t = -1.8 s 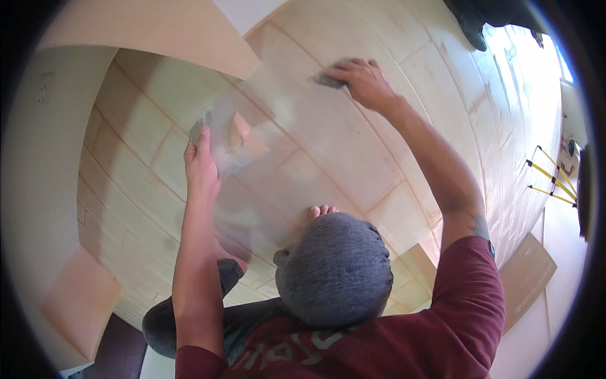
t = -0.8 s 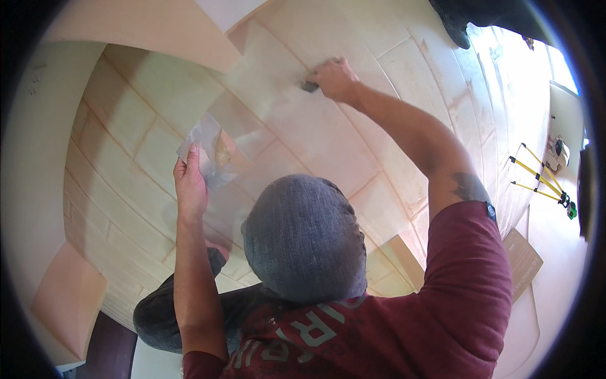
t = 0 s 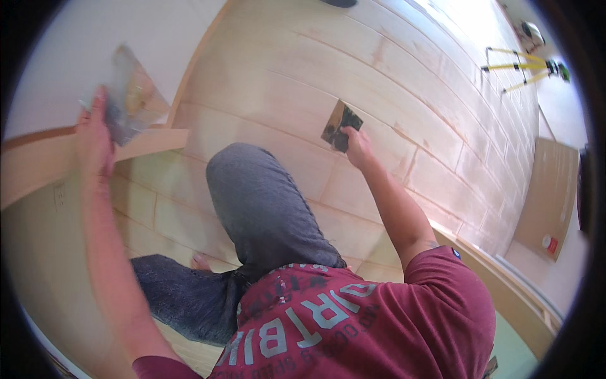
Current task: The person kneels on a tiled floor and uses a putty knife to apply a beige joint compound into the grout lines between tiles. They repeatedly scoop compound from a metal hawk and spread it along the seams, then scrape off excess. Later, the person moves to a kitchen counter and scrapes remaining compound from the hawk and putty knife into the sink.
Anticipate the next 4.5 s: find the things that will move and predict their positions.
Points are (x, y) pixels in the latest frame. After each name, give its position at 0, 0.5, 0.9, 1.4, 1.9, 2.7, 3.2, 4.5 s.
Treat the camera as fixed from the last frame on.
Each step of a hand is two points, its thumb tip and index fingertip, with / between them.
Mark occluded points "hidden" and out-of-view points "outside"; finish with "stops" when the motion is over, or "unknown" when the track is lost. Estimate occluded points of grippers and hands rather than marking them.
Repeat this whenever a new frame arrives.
small dark putty scraper: (342, 126) (374, 118) (473, 87) (499, 175) (514, 150) (395, 5) (421, 53) (350, 86)
wide metal plate (hawk) with compound: (131, 95) outside (433, 49) (473, 149) (502, 158) (448, 151) (410, 192) (446, 262)
left hand: (97, 94)/(106, 90) outside (430, 20)/(452, 46) (485, 133)/(482, 140) (486, 118)/(487, 126) (387, 15)/(387, 7) (417, 30)/(433, 44) (332, 83)/(349, 84)
right hand: (343, 130)/(341, 131) (380, 115)/(372, 117) (482, 106)/(474, 91) (499, 182)/(494, 161) (475, 162)/(470, 161) (461, 180)/(463, 166) (437, 196)/(425, 180) (465, 274)/(460, 259)

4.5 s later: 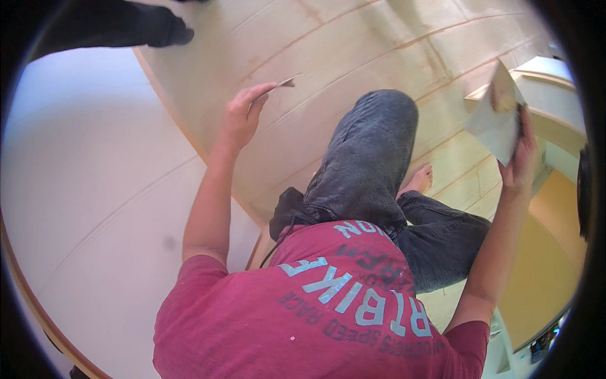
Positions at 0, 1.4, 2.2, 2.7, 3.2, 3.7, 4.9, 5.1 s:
small dark putty scraper: (276, 87) (303, 115) (257, 131) (314, 85) (249, 155) (255, 150) (216, 172) (211, 171)
wide metal plate (hawk) with compound: (498, 114) (524, 128) (529, 133) (520, 135) (513, 116) (508, 107) (500, 114) (501, 114)
left hand: (266, 102)/(274, 89) (308, 122)/(307, 109) (260, 143)/(258, 144) (322, 98)/(320, 100) (245, 167)/(245, 150) (252, 168)/(251, 152) (225, 174)/(226, 179) (218, 177)/(216, 183)
right hand: (523, 111)/(508, 97) (541, 140)/(537, 122) (540, 147)/(540, 130) (537, 145)/(536, 130) (530, 124)/(527, 110) (526, 113)/(520, 100) (521, 118)/(516, 106) (521, 121)/(517, 108)

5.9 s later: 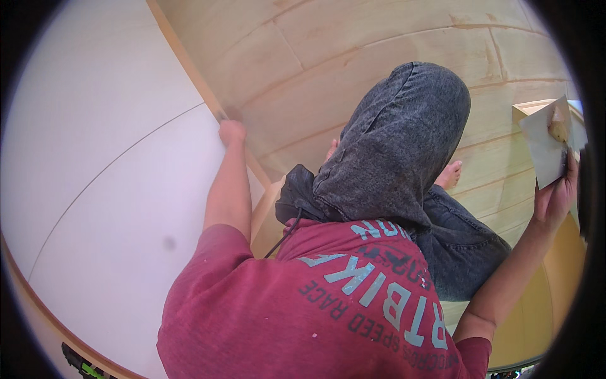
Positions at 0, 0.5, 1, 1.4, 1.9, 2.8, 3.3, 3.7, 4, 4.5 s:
small dark putty scraper: (225, 116) (250, 99) (227, 110) (276, 95) (238, 128) (273, 84) (258, 87) (226, 108) (259, 88) (344, 56)
left hand: (236, 123)/(234, 126) (253, 110)/(249, 108) (236, 115)/(233, 119) (279, 105)/(274, 102) (245, 131)/(241, 135) (269, 94)/(265, 103) (260, 99)/(257, 102) (233, 113)/(232, 120) (267, 92)/(264, 101) (337, 63)/(338, 59)

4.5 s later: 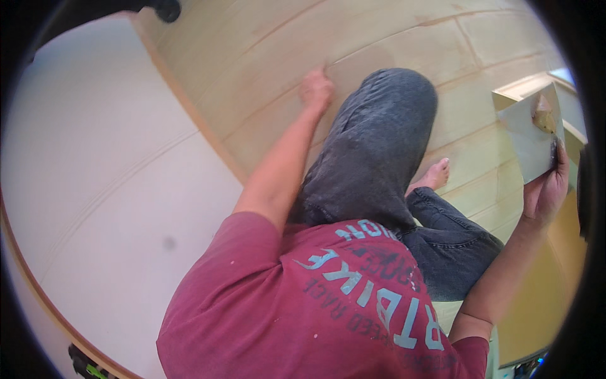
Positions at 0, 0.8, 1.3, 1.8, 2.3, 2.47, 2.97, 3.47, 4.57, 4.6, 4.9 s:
small dark putty scraper: (324, 70) (354, 84) (311, 60) (354, 24) (367, 30) (350, 43) (303, 60) (383, 33) (327, 73) (330, 66) (393, 13)
wide metal plate (hawk) with compound: (532, 132) (542, 152) (541, 152) (547, 165) (547, 161) (549, 163) (546, 160) (544, 157) (539, 165) (540, 164) (534, 168)
left hand: (317, 77)/(318, 73) (342, 91)/(342, 78) (320, 72)/(317, 75) (350, 38)/(345, 33) (350, 34)/(360, 28) (335, 41)/(348, 38) (301, 67)/(304, 62) (374, 45)/(370, 38) (317, 61)/(327, 60) (319, 57)/(328, 56) (386, 26)/(382, 21)
right hand: (557, 148)/(551, 125) (566, 176)/(564, 155) (567, 174)/(561, 154) (570, 188)/(565, 167) (576, 196)/(572, 166) (575, 198)/(575, 168) (575, 187)/(571, 164) (574, 191)/(570, 165) (565, 199)/(565, 178) (565, 201)/(566, 180) (564, 203)/(560, 181)

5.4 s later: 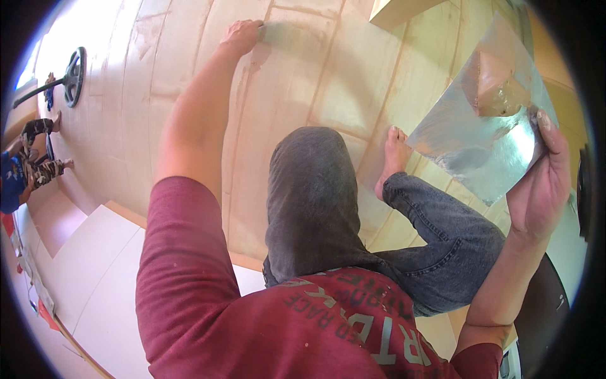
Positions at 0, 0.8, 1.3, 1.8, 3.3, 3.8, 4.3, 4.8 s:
small dark putty scraper: (259, 27) (240, 153) (257, 80) (254, 86) (382, 88) (307, 56) (245, 79) (188, 188)
wide metal plate (hawk) with compound: (484, 111) (481, 89) (448, 30) (305, 93) (431, 64) (431, 56) (492, 31) (430, 22)
left hand: (254, 31)/(264, 26) (226, 154)/(234, 146) (221, 83)/(238, 65) (229, 76)/(253, 56) (354, 100)/(416, 73) (255, 84)/(311, 53) (244, 98)/(247, 83) (190, 199)/(186, 186)
right hand: (557, 141)/(542, 109) (544, 99)/(523, 74) (499, 71)/(468, 17) (363, 129)/(305, 113) (450, 42)/(411, 30) (463, 38)/(434, 32) (509, 28)/(489, 15) (449, 14)/(432, 9)

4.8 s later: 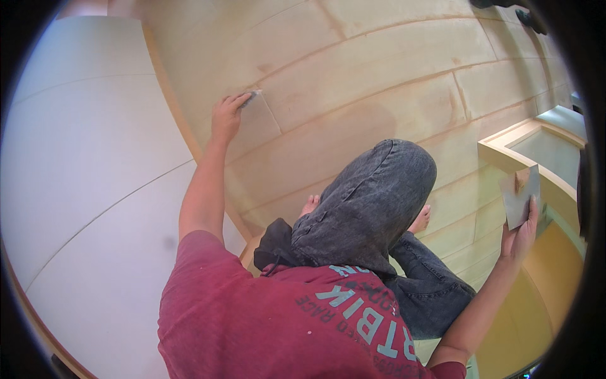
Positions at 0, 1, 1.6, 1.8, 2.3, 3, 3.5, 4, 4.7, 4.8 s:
small dark putty scraper: (250, 98) (257, 113) (264, 92) (274, 111) (257, 119) (269, 73) (294, 133) (273, 69) (240, 88) (248, 104)
wide metal plate (hawk) with compound: (521, 195) (516, 207) (518, 205) (516, 204) (520, 203) (516, 203) (517, 200) (495, 197) (520, 203) (519, 201)
left hand: (239, 107)/(250, 94) (249, 127)/(268, 123) (255, 101)/(262, 90) (260, 119)/(269, 109) (253, 124)/(262, 113) (263, 78)/(266, 71) (283, 139)/(292, 130) (267, 75)/(269, 68) (235, 103)/(240, 88) (238, 111)/(245, 96)
right hand: (532, 203)/(527, 191) (530, 214)/(525, 202) (533, 214)/(528, 203) (533, 212)/(528, 201) (536, 217)/(534, 203) (534, 215)/(531, 203) (533, 212)/(528, 198) (515, 204)/(508, 191) (537, 214)/(532, 200) (536, 210)/(531, 196)

